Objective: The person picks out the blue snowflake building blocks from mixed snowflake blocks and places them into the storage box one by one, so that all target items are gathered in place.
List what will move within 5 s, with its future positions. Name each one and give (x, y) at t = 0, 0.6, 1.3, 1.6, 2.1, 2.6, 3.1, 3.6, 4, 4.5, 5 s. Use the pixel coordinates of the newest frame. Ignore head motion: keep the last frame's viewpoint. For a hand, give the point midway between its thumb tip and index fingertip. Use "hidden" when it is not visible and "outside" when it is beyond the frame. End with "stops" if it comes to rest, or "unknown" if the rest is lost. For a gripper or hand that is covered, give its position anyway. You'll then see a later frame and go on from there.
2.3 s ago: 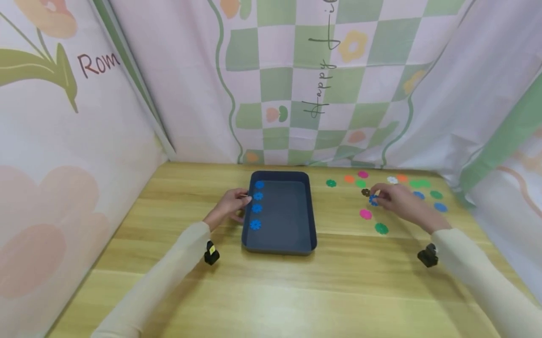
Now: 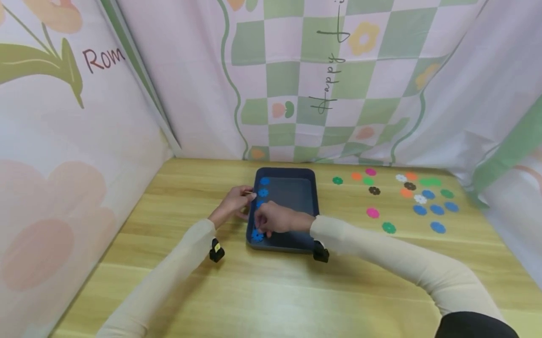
right hand: (270, 230) (273, 223) (297, 206) (326, 186) (379, 181) (418, 180) (439, 184) (442, 191) stops

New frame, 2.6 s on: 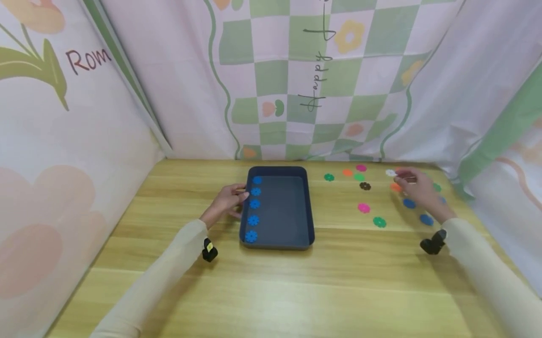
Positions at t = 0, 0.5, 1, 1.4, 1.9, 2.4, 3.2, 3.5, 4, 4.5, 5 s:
blue snowflake block: (417, 189) (417, 189) (417, 189) (417, 189) (420, 189) (418, 186) (386, 164) (362, 159) (320, 158) (292, 163) (271, 182)
right hand: (406, 175) (427, 178) (430, 186) (429, 186) (430, 187) (428, 185) (397, 162) (372, 159) (331, 156) (302, 161) (287, 179)

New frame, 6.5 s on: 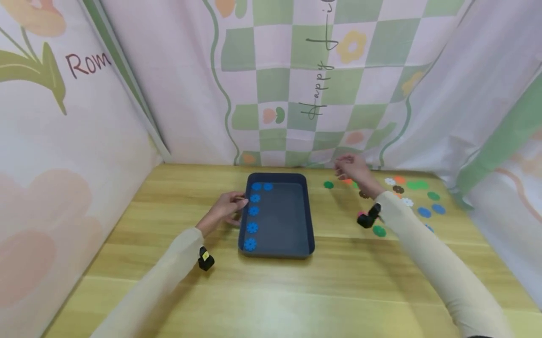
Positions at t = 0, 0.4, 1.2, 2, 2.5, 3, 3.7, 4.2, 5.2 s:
blue snowflake block: (408, 213) (408, 213) (408, 213) (406, 210) (363, 190) (291, 188) (270, 195) stops
right hand: (347, 161) (402, 183) (422, 214) (417, 210) (376, 188) (306, 186) (284, 192) (319, 174) (434, 223)

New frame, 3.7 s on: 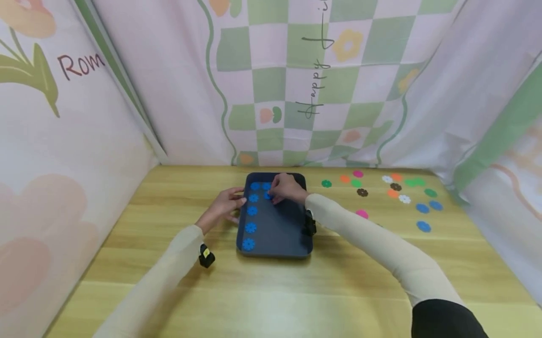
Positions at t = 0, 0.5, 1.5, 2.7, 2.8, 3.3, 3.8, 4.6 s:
blue snowflake block: (423, 226) (423, 226) (423, 226) (420, 222) (415, 220) (349, 204) (293, 201) (269, 208)
right hand: (282, 191) (317, 173) (432, 221) (429, 224) (423, 222) (360, 203) (307, 199) (282, 204)

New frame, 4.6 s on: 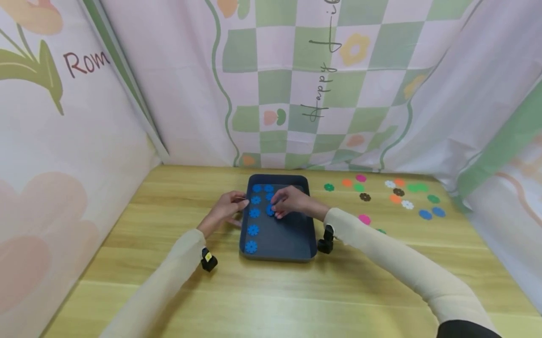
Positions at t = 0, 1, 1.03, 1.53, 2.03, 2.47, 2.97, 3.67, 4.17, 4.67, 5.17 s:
blue snowflake block: (425, 214) (425, 214) (425, 214) (425, 214) (425, 214) (425, 214) (419, 218) (383, 221) (381, 219) (368, 214) (323, 210)
blue snowflake block: (439, 212) (439, 212) (439, 212) (439, 212) (439, 212) (440, 211) (425, 214) (387, 212) stops
right hand: (284, 206) (301, 189) (304, 188) (365, 185) (426, 200) (439, 215) (431, 215) (395, 222) (393, 222) (379, 210) (338, 207)

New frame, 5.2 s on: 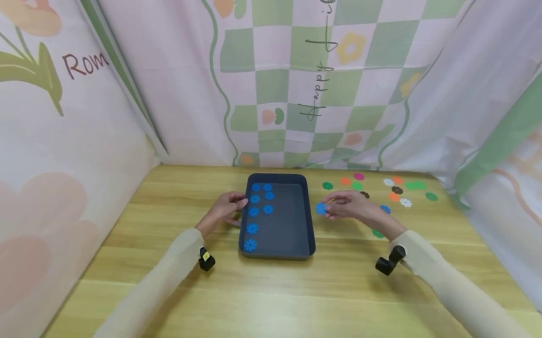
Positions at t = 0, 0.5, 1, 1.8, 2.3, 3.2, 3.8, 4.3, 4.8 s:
blue snowflake block: (321, 208) (289, 215) (272, 226) stops
blue snowflake block: (385, 209) (385, 209) (385, 209) (385, 209) (385, 209) (384, 210) (346, 203) (299, 218) (276, 241)
right hand: (336, 205) (303, 210) (286, 221) (328, 189) unknown

